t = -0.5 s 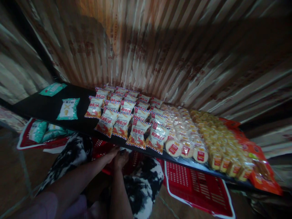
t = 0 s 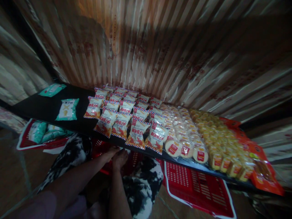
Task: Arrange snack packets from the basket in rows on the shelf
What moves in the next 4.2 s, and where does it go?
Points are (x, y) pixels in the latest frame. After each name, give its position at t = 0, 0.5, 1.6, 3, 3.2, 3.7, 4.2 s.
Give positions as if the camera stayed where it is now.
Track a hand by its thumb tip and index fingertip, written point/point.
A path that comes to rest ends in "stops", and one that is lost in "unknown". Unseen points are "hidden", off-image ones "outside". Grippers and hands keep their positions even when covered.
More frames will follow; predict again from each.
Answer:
white and orange snack packet with striped edges: (123, 150) (119, 149) (111, 152) (107, 159) (109, 160) (112, 151) (116, 147)
right hand: (120, 152)/(122, 148) (115, 152)/(117, 148) (111, 155)/(111, 149) (117, 155)/(115, 151) (119, 156)/(116, 151) (114, 158)/(118, 147) (112, 158)/(116, 148)

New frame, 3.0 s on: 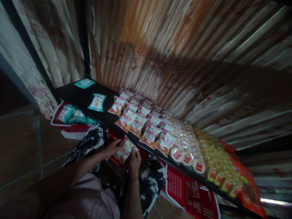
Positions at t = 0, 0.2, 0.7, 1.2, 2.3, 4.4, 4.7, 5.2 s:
white and orange snack packet with striped edges: (125, 150) (127, 150) (130, 144) (135, 142) (135, 144) (111, 132) (111, 130) (109, 125)
left hand: (125, 146)/(126, 143) (128, 146)/(126, 145) (131, 138)/(129, 139) (134, 133)/(133, 135) (131, 135)/(131, 136) (109, 126)/(114, 129) (109, 123)/(114, 126) (106, 119)/(112, 121)
right hand: (134, 148)/(130, 145) (136, 149)/(131, 145) (133, 149)/(134, 143) (131, 149)/(132, 143) (133, 154)/(136, 147) (111, 146)/(114, 136) (112, 142)/(115, 133) (107, 135)/(114, 126)

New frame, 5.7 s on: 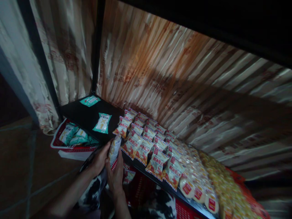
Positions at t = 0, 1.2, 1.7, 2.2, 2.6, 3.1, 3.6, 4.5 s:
white and orange snack packet with striped edges: (115, 150) (119, 143) (122, 132) (121, 133) (122, 133) (124, 131) (124, 131) (122, 134)
left hand: (110, 142)/(115, 140) (115, 147)/(113, 140) (118, 136)/(116, 130) stops
right hand: (109, 160)/(119, 149) (120, 152)/(124, 145) (121, 145)/(127, 137) (120, 145)/(124, 136) (122, 146)/(125, 137) (123, 145)/(125, 136) (120, 143)/(124, 135) (129, 152)/(128, 144)

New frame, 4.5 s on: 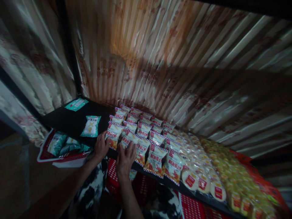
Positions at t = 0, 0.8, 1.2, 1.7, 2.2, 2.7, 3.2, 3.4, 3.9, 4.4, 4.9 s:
left hand: (109, 138)/(107, 131) (112, 138)/(109, 132) (115, 141)/(112, 133) (109, 133)/(108, 127) (111, 133)/(111, 127) (111, 134)/(110, 127) (109, 131)/(110, 126) (110, 130)/(113, 126) (106, 122)/(110, 120) (110, 121)/(113, 119) (109, 108)/(117, 110)
right hand: (122, 153)/(120, 145) (128, 155)/(125, 148) (127, 157)/(125, 149) (127, 156)/(127, 147) (128, 153)/(128, 143) (126, 152)/(126, 142) (125, 151)/(126, 142) (125, 151)/(125, 142) (125, 151)/(126, 142) (128, 137)/(131, 128) (128, 121)/(130, 115)

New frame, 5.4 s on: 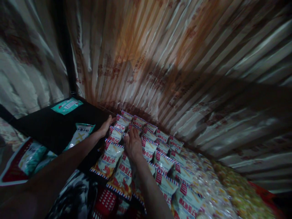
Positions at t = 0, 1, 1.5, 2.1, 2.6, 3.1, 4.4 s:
left hand: (111, 114)/(118, 119) (123, 114)/(124, 120) (126, 115)/(126, 120) (122, 120)/(123, 118) (119, 122)/(118, 120) (116, 131)/(114, 124) (99, 141)/(102, 137)
right hand: (128, 134)/(130, 128) (130, 131)/(131, 126) (131, 124)/(133, 124) (132, 129)/(133, 125) (132, 132)/(132, 130) (129, 142)/(128, 138) (119, 188)/(124, 174)

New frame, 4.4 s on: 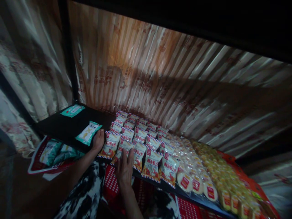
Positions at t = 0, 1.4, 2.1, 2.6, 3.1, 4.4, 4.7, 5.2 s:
white and orange snack packet with striped edges: (110, 145) (110, 140) stops
left hand: (103, 132)/(105, 130) (109, 143)/(105, 133) (109, 140)/(105, 131) (109, 140)/(106, 131) (114, 156)/(115, 145) (120, 155)/(122, 146) (119, 155)/(121, 146) (113, 148)/(112, 139)
right hand: (121, 159)/(124, 149) (123, 158)/(123, 146) (122, 156)/(123, 145) (123, 157)/(125, 146) (131, 171)/(132, 159) (125, 161)/(126, 150) stops

